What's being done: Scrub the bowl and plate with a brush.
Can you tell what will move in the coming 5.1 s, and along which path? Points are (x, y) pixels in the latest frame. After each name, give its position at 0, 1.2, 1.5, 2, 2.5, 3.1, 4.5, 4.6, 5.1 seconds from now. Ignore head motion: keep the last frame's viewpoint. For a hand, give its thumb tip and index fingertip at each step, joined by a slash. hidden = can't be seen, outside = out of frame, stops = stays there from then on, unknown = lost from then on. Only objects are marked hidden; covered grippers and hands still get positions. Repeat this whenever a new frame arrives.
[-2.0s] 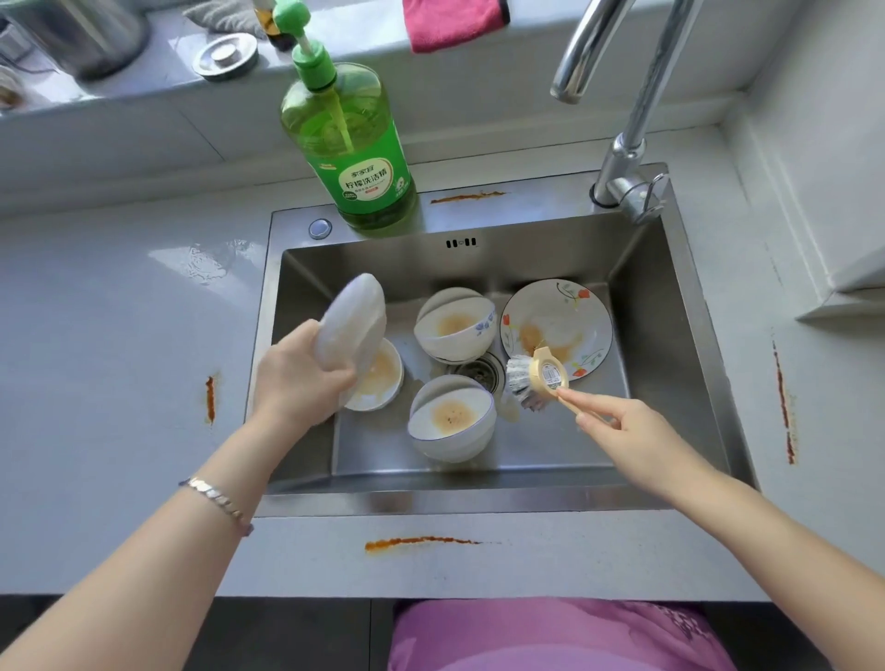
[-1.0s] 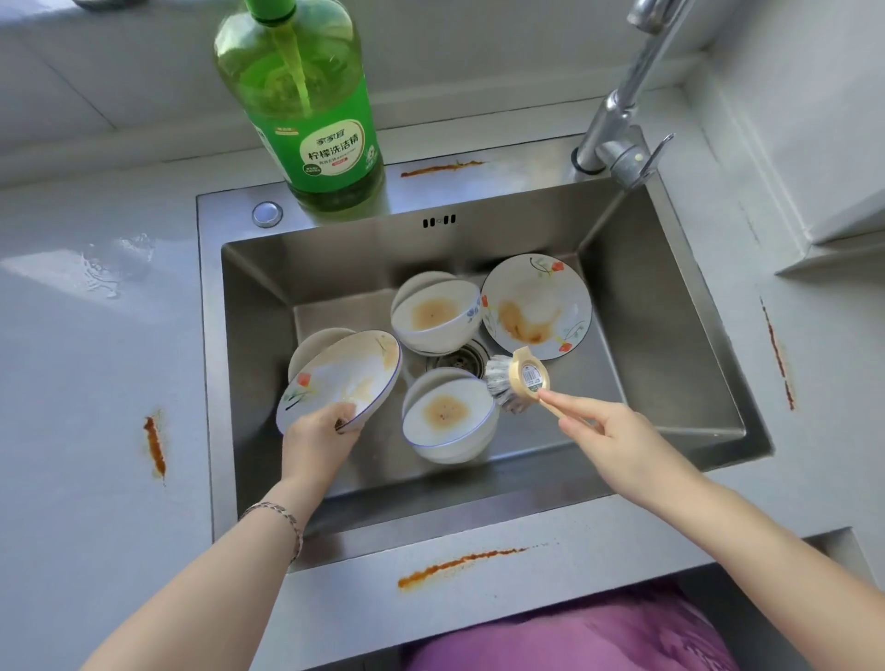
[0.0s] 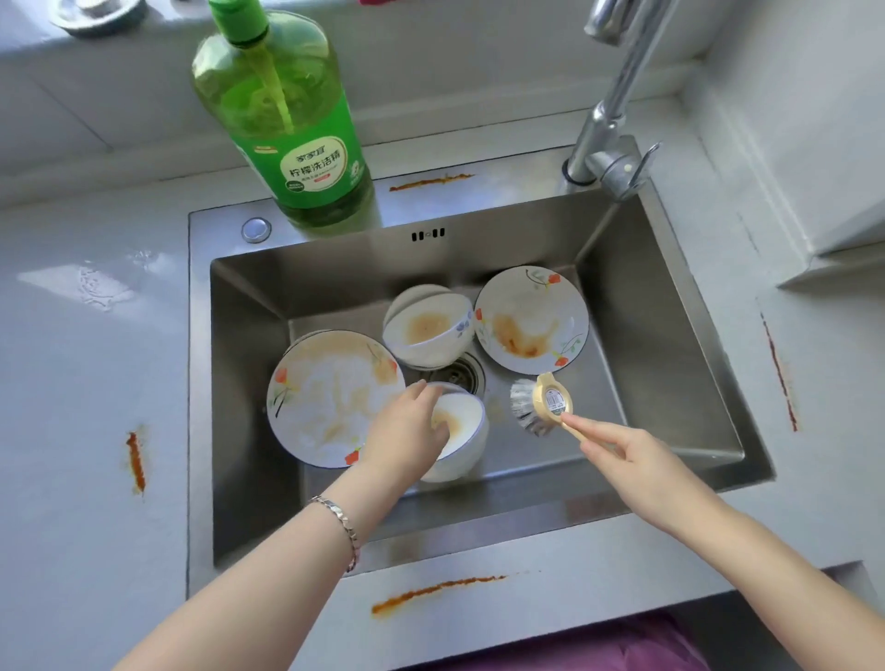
floral plate with brown sauce stain: (531, 320) (549, 311) (568, 315) (556, 412) (509, 383) (523, 392) (483, 398) (479, 394) (474, 378)
long-handled dish brush: (546, 401) (622, 321) (663, 294) (577, 400) (508, 383) (491, 400) (548, 382) (531, 426) (541, 364)
left hand: (441, 416)/(442, 381) (530, 361)/(508, 341) (536, 361)/(518, 329) (528, 478)/(475, 357) (496, 461)/(430, 327) (511, 470)/(428, 336) (445, 468)/(395, 338) (445, 465)/(392, 336) (447, 450)/(387, 327)
right hand: (577, 440)/(549, 412) (650, 356)/(629, 335) (686, 336)/(673, 310) (629, 409)/(576, 404) (566, 405)/(517, 392) (556, 425)/(505, 408) (605, 397)/(550, 388) (589, 435)/(538, 434) (586, 398)/(539, 387)

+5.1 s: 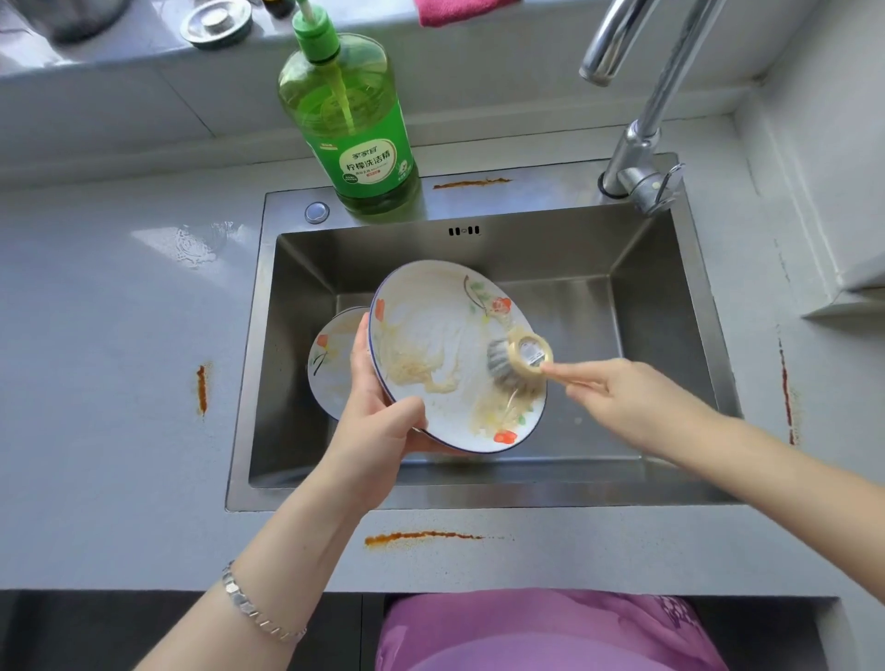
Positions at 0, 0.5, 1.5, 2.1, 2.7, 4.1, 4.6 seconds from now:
floral plate with brown sauce stain: (456, 356) (475, 360) (458, 376) (471, 403) (474, 381) (548, 323) (517, 377)
long-handled dish brush: (524, 356) (480, 357) (460, 424) (536, 377) (555, 318) (683, 263) (592, 305)
left hand: (426, 412)/(392, 305) (443, 430)/(412, 310) (418, 421)/(387, 317) (418, 452)/(409, 328) (425, 434)/(406, 323) (522, 360)/(527, 294) (525, 382)/(512, 317)
right hand: (559, 390)/(519, 375) (529, 390)/(487, 368) (509, 450)/(467, 448) (581, 389)/(538, 385) (598, 348)/(562, 324) (670, 296)/(669, 273) (621, 359)/(592, 316)

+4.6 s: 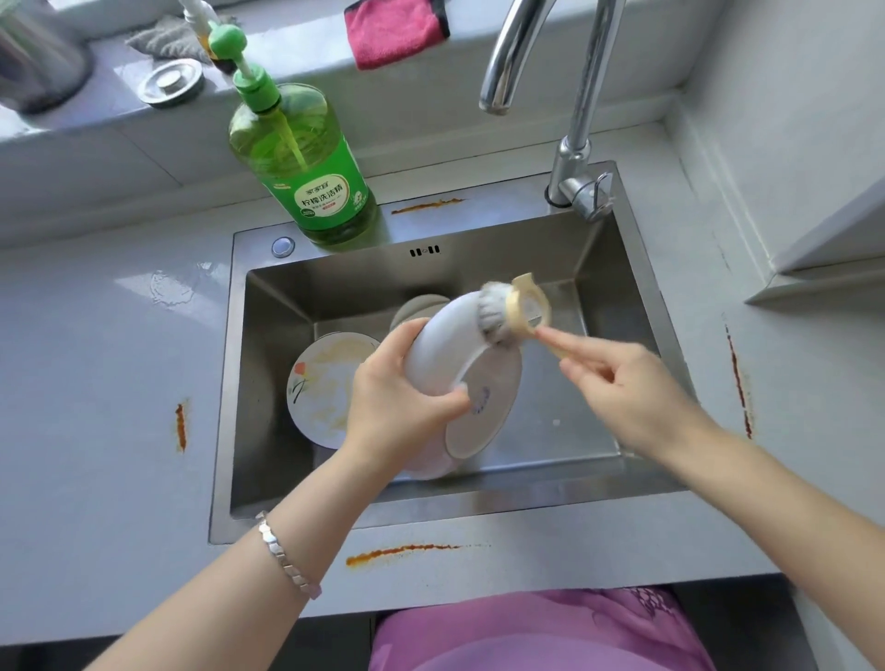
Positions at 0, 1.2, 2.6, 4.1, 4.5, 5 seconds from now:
floral plate with brown sauce stain: (460, 383) (435, 365) (430, 387) (421, 378) (409, 353) (369, 293)
long-handled dish brush: (520, 310) (550, 305) (489, 313) (515, 316) (513, 322) (475, 342)
left hand: (471, 387)/(450, 328) (431, 379)/(380, 333) (442, 386)/(423, 335) (419, 382)/(389, 328) (414, 364)/(373, 307) (365, 286)/(294, 258)
right hand: (555, 357)/(518, 320) (544, 360)/(551, 314) (526, 356)/(496, 326) (551, 338)/(523, 316) (549, 346)/(526, 325) (504, 378)/(484, 353)

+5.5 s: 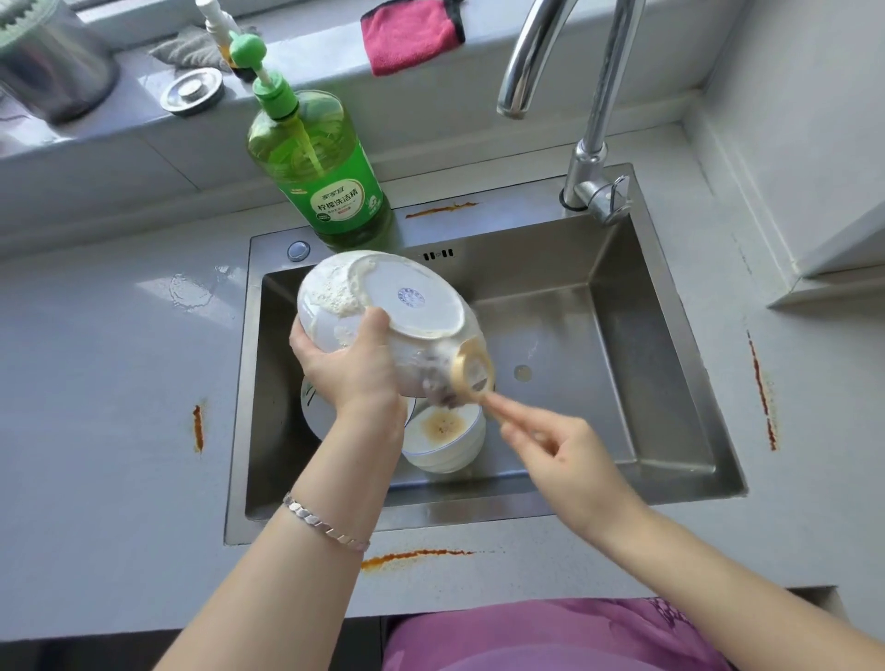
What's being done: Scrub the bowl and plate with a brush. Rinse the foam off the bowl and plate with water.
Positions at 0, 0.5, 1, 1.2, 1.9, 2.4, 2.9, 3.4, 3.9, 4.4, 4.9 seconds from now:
floral plate with brown sauce stain: (391, 322) (402, 343) (416, 367) (435, 384) (441, 418) (437, 428) (423, 389) (423, 379) (432, 363) (454, 309) (457, 311)
long-handled dish brush: (466, 372) (507, 358) (500, 378) (469, 376) (496, 333) (450, 371) (511, 366) (461, 387) (567, 302) (571, 175) (586, 177)
left hand: (378, 311)/(306, 304) (392, 334)/(323, 319) (415, 361)/(360, 313) (428, 372)/(374, 327) (441, 415)/(402, 341) (434, 420)/(403, 353) (411, 381)/(356, 330) (411, 362)/(359, 330) (428, 335)/(393, 293) (454, 283)/(419, 244) (453, 290)/(422, 248)
right hand: (504, 424)/(473, 387) (531, 401)/(508, 370) (539, 409)/(510, 385) (520, 405)/(485, 376) (531, 365)/(497, 341) (498, 400)/(457, 375) (551, 402)/(523, 377) (513, 423)/(479, 396) (597, 340)/(590, 309) (599, 200)/(597, 192) (617, 208)/(615, 209)

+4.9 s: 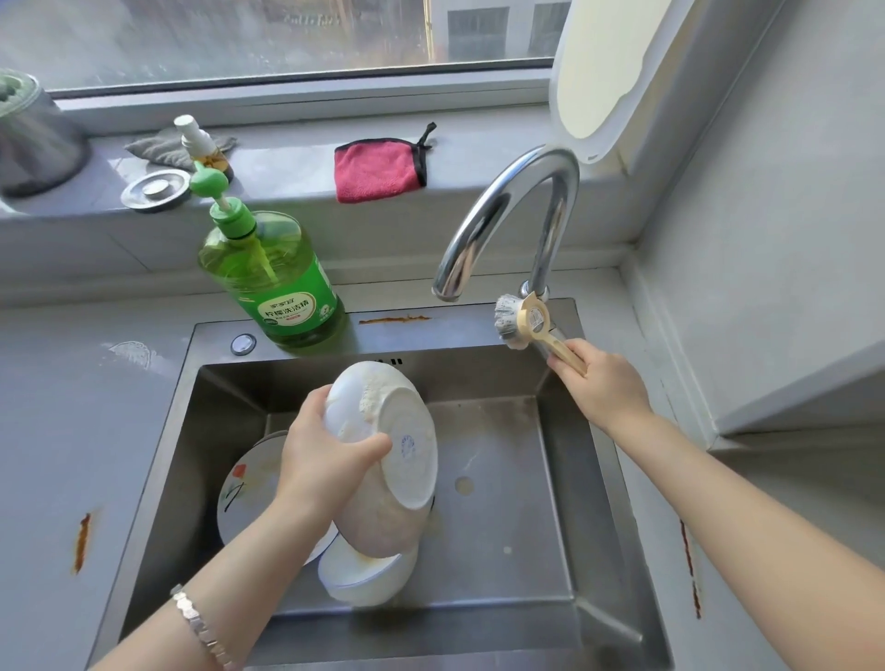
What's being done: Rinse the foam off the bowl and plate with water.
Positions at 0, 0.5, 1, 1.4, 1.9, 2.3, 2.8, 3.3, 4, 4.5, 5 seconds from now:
floral plate with brown sauce stain: (383, 457) (339, 496) (295, 520) (291, 519) (299, 517) (295, 518) (300, 523) (370, 536) (401, 483) (436, 457) (408, 451)
long-handled dish brush: (527, 320) (447, 400) (409, 404) (419, 409) (417, 402) (416, 390) (425, 411) (537, 477) (647, 413) stops
left hand: (382, 432)/(355, 387) (339, 476)/(306, 420) (297, 497)/(257, 443) (291, 498)/(253, 446) (299, 495)/(265, 445) (299, 497)/(267, 446) (308, 501)/(275, 451) (375, 511)/(346, 457) (394, 469)/(365, 424) (396, 464)/(375, 437) (357, 460)/(337, 439)
right hand: (553, 354)/(553, 351) (470, 450)/(461, 439) (426, 438)/(419, 416) (383, 438)/(405, 378) (391, 421)/(401, 396) (378, 402)/(393, 386) (412, 440)/(407, 395) (530, 501)/(534, 458) (524, 439)/(548, 407) (478, 442)/(494, 425) (443, 447)/(468, 414)

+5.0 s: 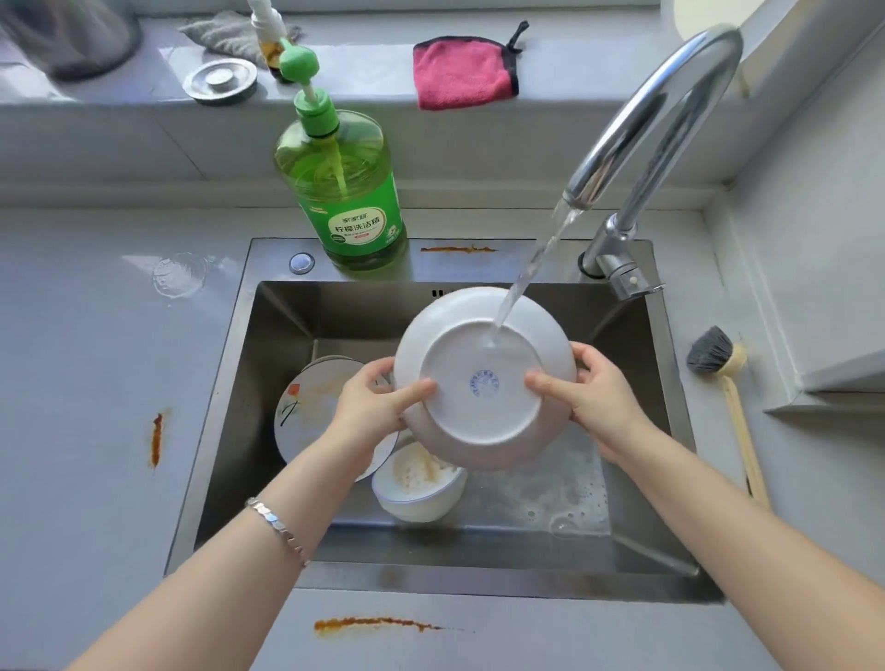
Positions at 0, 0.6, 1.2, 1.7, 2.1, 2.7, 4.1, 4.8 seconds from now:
floral plate with brown sauce stain: (484, 378) (505, 387) (459, 388) (504, 378) (472, 401) (476, 372) (500, 383) (440, 375)
left hand: (434, 382)/(410, 361) (438, 361)/(444, 383) (406, 404)/(409, 369) (408, 360)/(448, 380) (378, 359)/(405, 370) (389, 378)/(413, 370) (427, 350)/(436, 364) (388, 336)/(404, 369)
right hand: (523, 376)/(547, 347) (521, 411)/(534, 355) (565, 392)/(543, 396) (561, 337)/(550, 314) (542, 377)/(515, 384) (538, 325)/(516, 317) (567, 382)/(548, 372) (460, 391)/(455, 373)

